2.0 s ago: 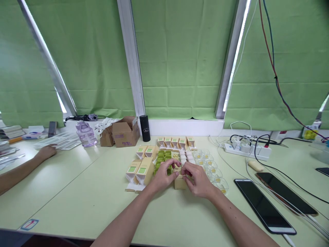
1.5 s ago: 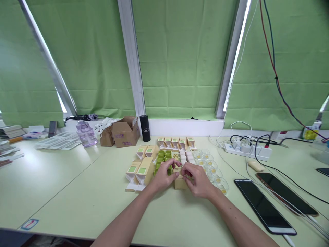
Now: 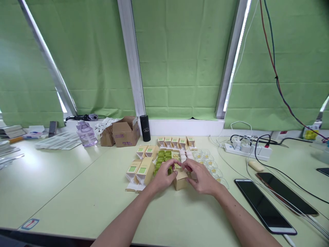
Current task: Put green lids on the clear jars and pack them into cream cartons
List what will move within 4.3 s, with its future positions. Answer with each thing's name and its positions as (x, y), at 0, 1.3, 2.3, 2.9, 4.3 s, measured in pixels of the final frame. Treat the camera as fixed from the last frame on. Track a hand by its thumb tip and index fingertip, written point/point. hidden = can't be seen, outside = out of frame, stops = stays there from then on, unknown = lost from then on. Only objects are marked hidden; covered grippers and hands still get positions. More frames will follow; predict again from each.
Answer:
cream carton with green label: (181, 179) (182, 179) (172, 155) (154, 136) hidden
left hand: (179, 171)/(181, 167) (172, 165)/(175, 166) (171, 159)/(174, 149) (154, 138)/(153, 133) unknown
right hand: (190, 180)/(185, 171) (196, 167)/(188, 161) (195, 167)/(187, 156) (191, 167)/(185, 158) (187, 171)/(180, 162)

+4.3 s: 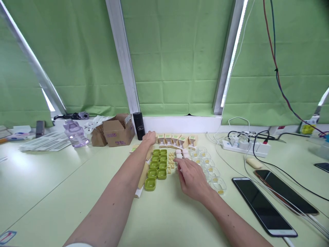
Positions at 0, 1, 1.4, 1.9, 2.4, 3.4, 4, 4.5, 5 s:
green square lid: (150, 185) (150, 185) (150, 185) (154, 191) (160, 191) (174, 164) stops
right hand: (182, 172)/(174, 163) (173, 193)/(173, 196) (164, 197)/(155, 187) (163, 198)/(158, 192) (168, 193)/(165, 192) (178, 171)/(179, 158) (177, 168)/(186, 151) (178, 168)/(184, 153) (177, 166)/(178, 156)

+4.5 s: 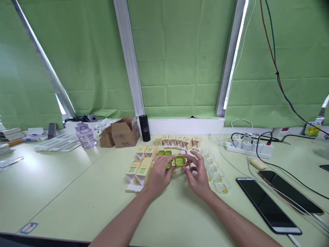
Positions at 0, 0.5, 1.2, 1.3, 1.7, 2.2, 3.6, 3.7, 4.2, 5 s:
green square lid: (180, 161) (179, 161) (178, 162) (179, 162) (180, 161) (180, 162) (174, 159) (174, 159) (173, 158) (176, 161)
small yellow plastic clip: hidden hidden hidden hidden hidden hidden hidden hidden (177, 166) (187, 159)
left hand: (174, 165)/(177, 158) (176, 164)/(174, 159) (174, 161)/(174, 163) (173, 161)/(174, 164) (174, 164)/(175, 165) (176, 166)/(176, 155) (176, 165)/(171, 154) (176, 165)/(171, 154) (174, 163)/(169, 153) (175, 167)/(173, 156)
right hand: (185, 166)/(190, 152) (184, 165)/(185, 155) (182, 168)/(179, 156) (181, 168)/(180, 156) (182, 165)/(181, 155) (184, 165)/(181, 156) (182, 181)/(175, 179) (182, 180)/(175, 178) (184, 168)/(180, 171) (189, 157)/(187, 161)

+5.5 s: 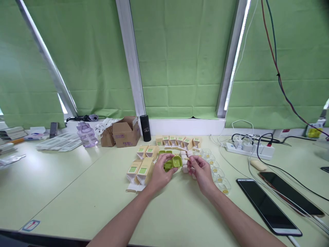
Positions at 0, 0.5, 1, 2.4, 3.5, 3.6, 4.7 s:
green square lid: (177, 161) (177, 162) (179, 165) stops
small yellow plastic clip: (187, 158) (185, 163) (183, 163) (181, 167) hidden hidden hidden
left hand: (176, 168)/(174, 158) (176, 169)/(175, 158) (177, 171)/(179, 161) (179, 173)/(182, 163) (175, 164)/(176, 163) (175, 164)/(176, 165) (176, 164)/(175, 168)
right hand: (190, 157)/(189, 160) (185, 161)/(185, 159) (186, 165)/(182, 163) (184, 168)/(180, 170) (185, 170)/(182, 157) (185, 170)/(181, 158) (184, 170)/(180, 159)

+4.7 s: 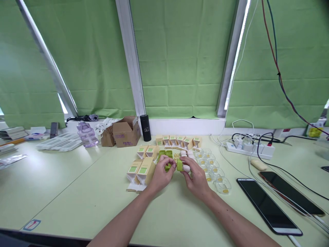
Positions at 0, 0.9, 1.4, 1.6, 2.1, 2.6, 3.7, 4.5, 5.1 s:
left hand: (176, 164)/(175, 167) (175, 163)/(175, 166) (175, 163)/(174, 166) (175, 163)/(174, 166) (173, 162)/(173, 165) (175, 165)/(175, 159) (178, 169)/(178, 159) stops

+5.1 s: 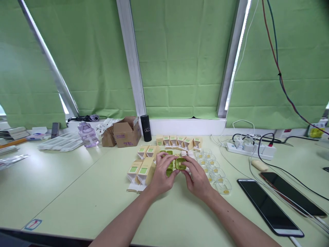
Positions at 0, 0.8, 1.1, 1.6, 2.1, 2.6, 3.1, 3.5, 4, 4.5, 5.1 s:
green square lid: (180, 163) (180, 162) (181, 162) (178, 165) (175, 160) stops
pale pink rounded insert: hidden hidden hidden hidden hidden hidden (195, 174) (195, 168) (186, 162) stops
left hand: (179, 169)/(179, 158) (176, 165)/(178, 160) (177, 169)/(179, 156) (178, 169)/(180, 159) (176, 166)/(173, 155) (175, 166)/(172, 154) (175, 166)/(172, 155) (175, 165)/(172, 154) (175, 166)/(173, 155) stops
right hand: (185, 170)/(180, 164) (187, 167)/(183, 161) (187, 165)/(184, 160) (188, 164)/(186, 160) (190, 168)/(186, 165) (192, 176)/(191, 168) (199, 175)/(196, 172) (189, 167)/(189, 164) (189, 161)/(187, 159) (187, 164)/(187, 158) (184, 165)/(184, 159)

